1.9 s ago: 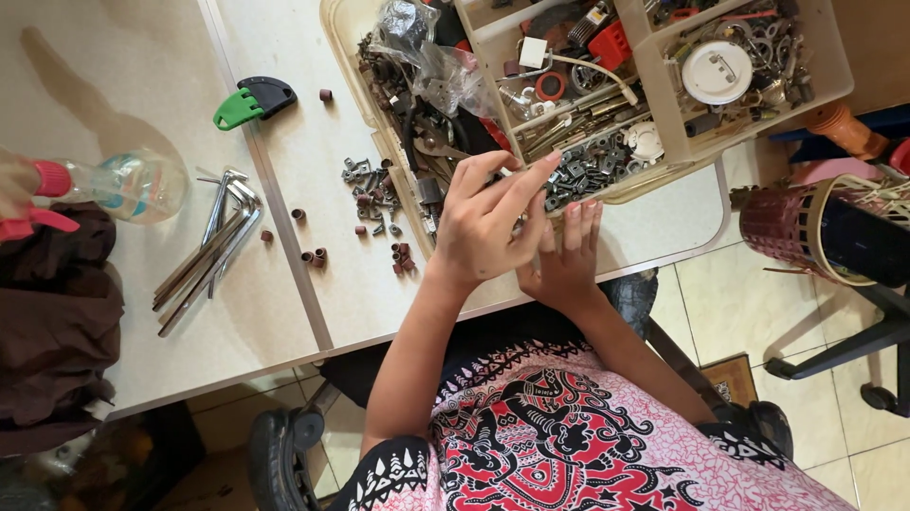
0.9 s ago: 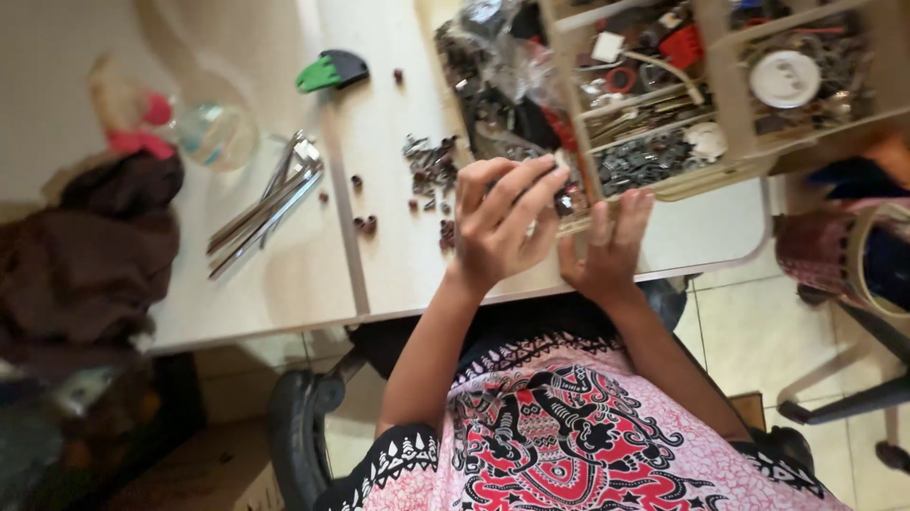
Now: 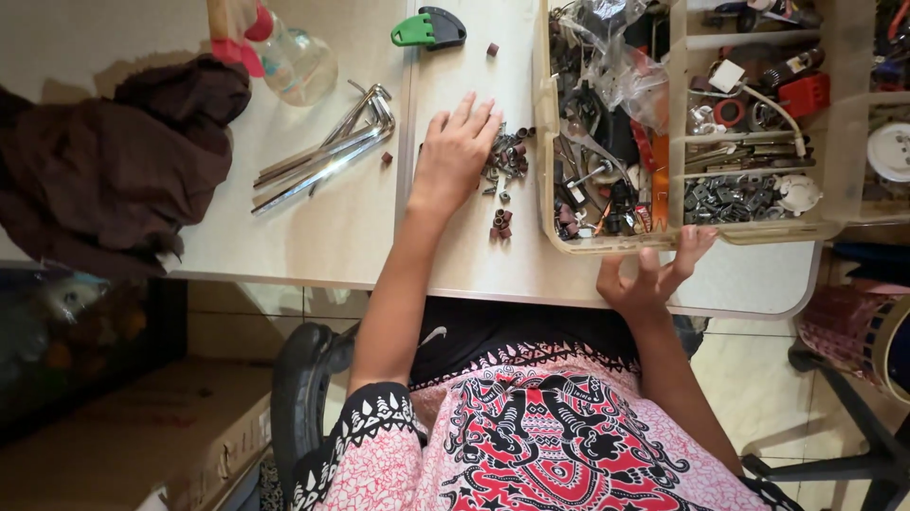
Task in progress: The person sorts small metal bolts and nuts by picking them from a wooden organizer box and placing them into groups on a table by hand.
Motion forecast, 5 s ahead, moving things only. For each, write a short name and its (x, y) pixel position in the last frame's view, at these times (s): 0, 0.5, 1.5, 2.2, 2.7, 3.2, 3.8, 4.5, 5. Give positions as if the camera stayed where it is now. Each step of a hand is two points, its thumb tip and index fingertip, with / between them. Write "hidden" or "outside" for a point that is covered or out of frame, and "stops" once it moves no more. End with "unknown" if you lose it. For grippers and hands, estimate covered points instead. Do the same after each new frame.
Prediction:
small square metal clip nut: hidden hidden hidden (601, 208) (669, 235) (688, 246) (691, 245) (710, 259) (737, 224)
left hand: (472, 141)/(504, 105) (480, 155)/(485, 147) (451, 161)/(473, 123) (590, 221)/(591, 175) (652, 241)/(666, 200) (671, 248)/(682, 213) (672, 248)/(670, 219) (674, 244)/(666, 216) (651, 194)/(670, 179)
right hand: (626, 252)/(646, 246) (616, 260)/(645, 259) (609, 255)/(628, 244) (622, 252)/(642, 238) (659, 244)/(688, 243) (685, 255)/(707, 248) (692, 253)/(709, 248) (720, 262)/(729, 257) (746, 225)/(764, 214)

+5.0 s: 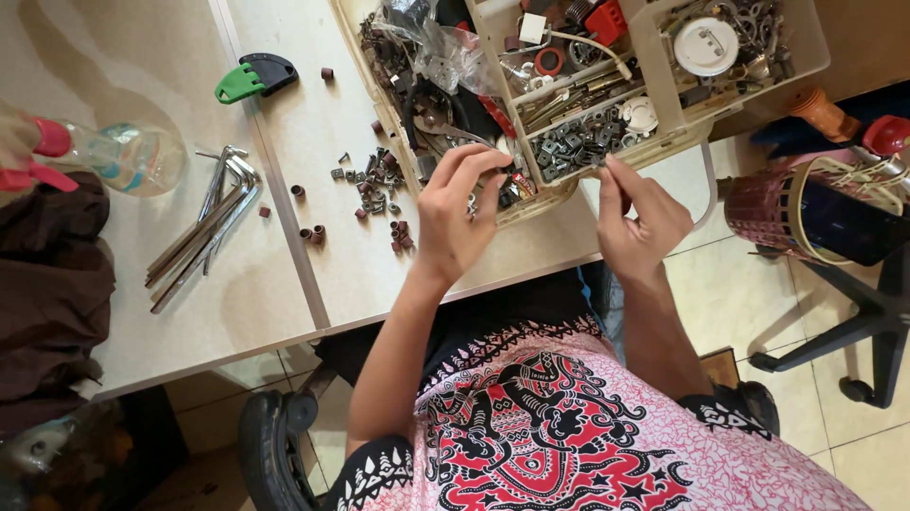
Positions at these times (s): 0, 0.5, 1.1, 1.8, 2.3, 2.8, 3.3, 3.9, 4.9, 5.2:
small square metal clip nut: (597, 170) (594, 147) hidden hidden hidden hidden hidden hidden hidden hidden
small dark metal clip nut: (509, 169) (506, 170) (510, 186) (580, 163) (610, 129) hidden hidden hidden hidden hidden
left hand: (499, 174)/(503, 157) (496, 180)/(503, 158) (493, 186)/(480, 150) (500, 187)/(476, 141) (495, 183)/(475, 145) (491, 182)/(479, 153) (491, 182)/(481, 157) (493, 185)/(480, 163) (512, 183)/(505, 161) (517, 184)/(510, 159)
right hand: (607, 168)/(614, 153) (602, 141)/(607, 132) (523, 197)/(524, 185) (580, 164)/(586, 150) (611, 142)/(617, 126) (586, 147)/(606, 124) (563, 153)/(580, 122) (569, 190)/(575, 158) (535, 195)/(552, 138) (536, 197)/(547, 142)

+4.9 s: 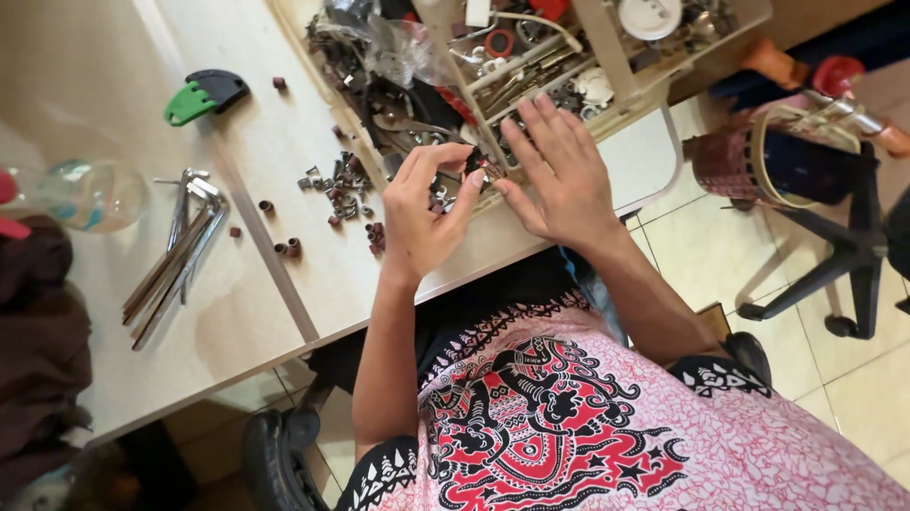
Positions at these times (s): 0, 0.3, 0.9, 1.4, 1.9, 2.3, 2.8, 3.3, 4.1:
left hand: (474, 173)/(464, 151) (480, 173)/(469, 149) (420, 227)/(421, 244) (310, 229)/(307, 212) (305, 196)/(310, 157) (316, 201)/(320, 169) (315, 205)/(323, 200) (310, 210)/(315, 203) (410, 207)/(409, 192)
right hand: (501, 181)/(508, 122) (503, 184)/(505, 127) (488, 213)/(507, 178) (457, 233)/(453, 215) (462, 229)/(457, 200) (458, 229)/(454, 202) (461, 226)/(454, 201) (461, 225)/(452, 201) (460, 233)/(464, 207)

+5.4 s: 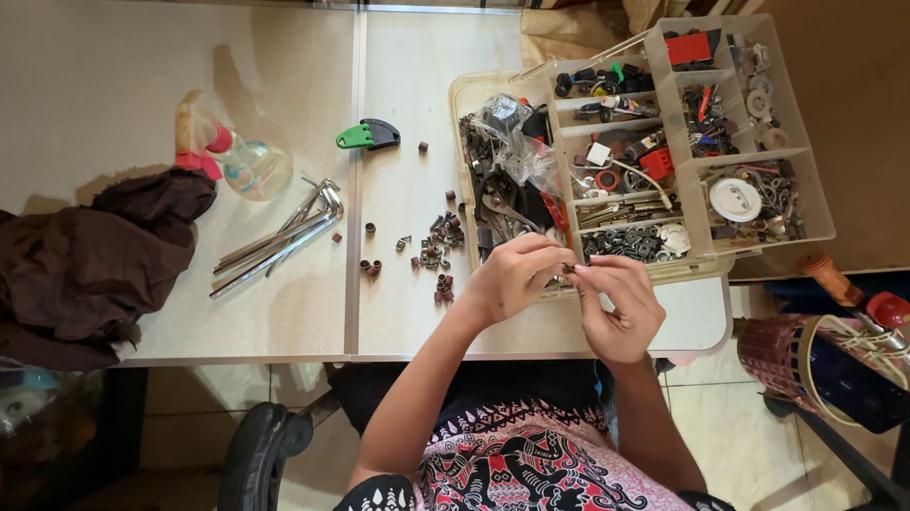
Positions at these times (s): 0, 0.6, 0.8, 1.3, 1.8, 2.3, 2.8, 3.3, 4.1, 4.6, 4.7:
small square metal clip nut: (569, 268) (592, 265) (615, 254) (611, 253) hidden hidden hidden hidden hidden hidden hidden
small dark metal clip nut: hidden hidden hidden (563, 265) (560, 263) (560, 267) (572, 271) (606, 250) hidden hidden hidden
left hand: (559, 267)/(570, 256) (557, 265)/(566, 251) (559, 272)/(565, 255) (563, 280)/(561, 257) (563, 276)/(558, 256) (562, 277)/(557, 259) (566, 282)/(568, 246) (573, 279)/(569, 251) (568, 273)/(540, 270) (565, 269)/(540, 270) (564, 267)/(541, 270)
right hand: (575, 273)/(581, 266) (602, 257)/(603, 256) (619, 249)/(628, 243) (616, 248)/(623, 242) (609, 256)/(611, 248) (570, 279)/(574, 268) (581, 277)/(584, 271) (610, 251)/(614, 246) (584, 265)/(591, 240) (577, 262)/(586, 239) (579, 263)/(584, 234)

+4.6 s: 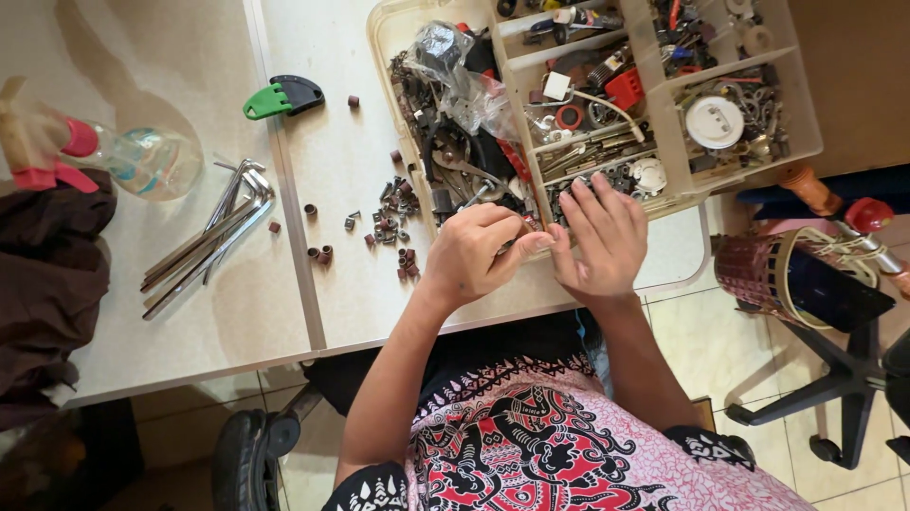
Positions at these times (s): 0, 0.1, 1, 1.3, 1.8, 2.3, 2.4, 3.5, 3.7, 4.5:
left hand: (544, 239)/(516, 241) (543, 238)/(517, 241) (548, 237)/(520, 247) (548, 235)/(519, 246) (547, 244)/(518, 265) (370, 256)/(351, 239) (359, 246)/(338, 223) (362, 244)/(353, 244) (362, 246)/(354, 249) (451, 225)/(449, 218)
right hand: (557, 222)/(565, 195) (559, 222)/(563, 189) (570, 239)/(571, 195) (568, 241)/(571, 200) (554, 245)/(582, 212) (561, 249)/(586, 213) (560, 249)/(585, 213) (557, 247)/(582, 206) (555, 248)/(582, 208) (553, 253)/(592, 217)

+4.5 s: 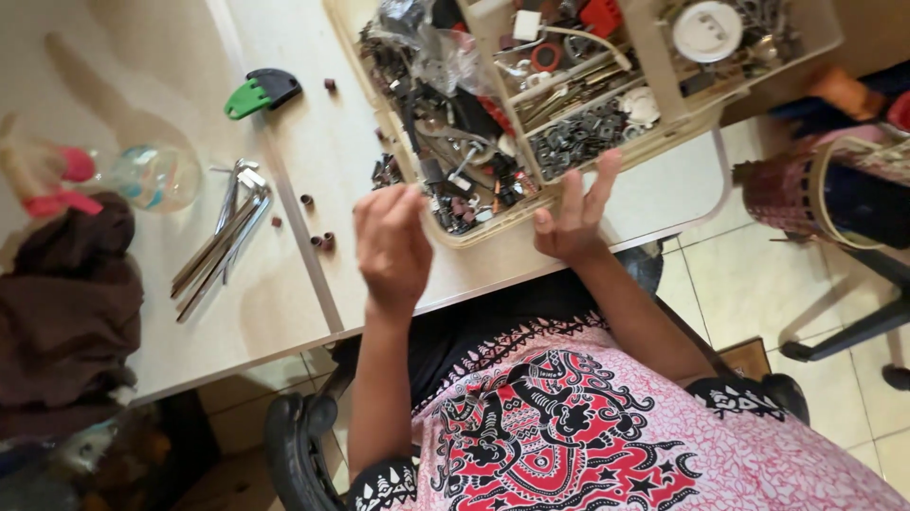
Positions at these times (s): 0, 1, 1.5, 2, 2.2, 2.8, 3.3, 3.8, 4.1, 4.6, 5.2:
left hand: (424, 196)/(417, 189) (529, 170)/(556, 136) (507, 167)/(541, 127) (521, 178)/(536, 159) (524, 207)/(530, 180) (517, 204)/(527, 179) (513, 195)/(524, 177) (511, 187)/(523, 171) stops
right hand: (546, 212)/(579, 168) (541, 214)/(577, 161) (538, 213)/(572, 163) (538, 210)/(558, 163) (545, 204)/(551, 157) (545, 197)/(547, 157) (552, 192)/(563, 156) (555, 193)/(556, 151) (546, 192)/(558, 150) (555, 201)/(571, 160) (553, 200)/(560, 166)

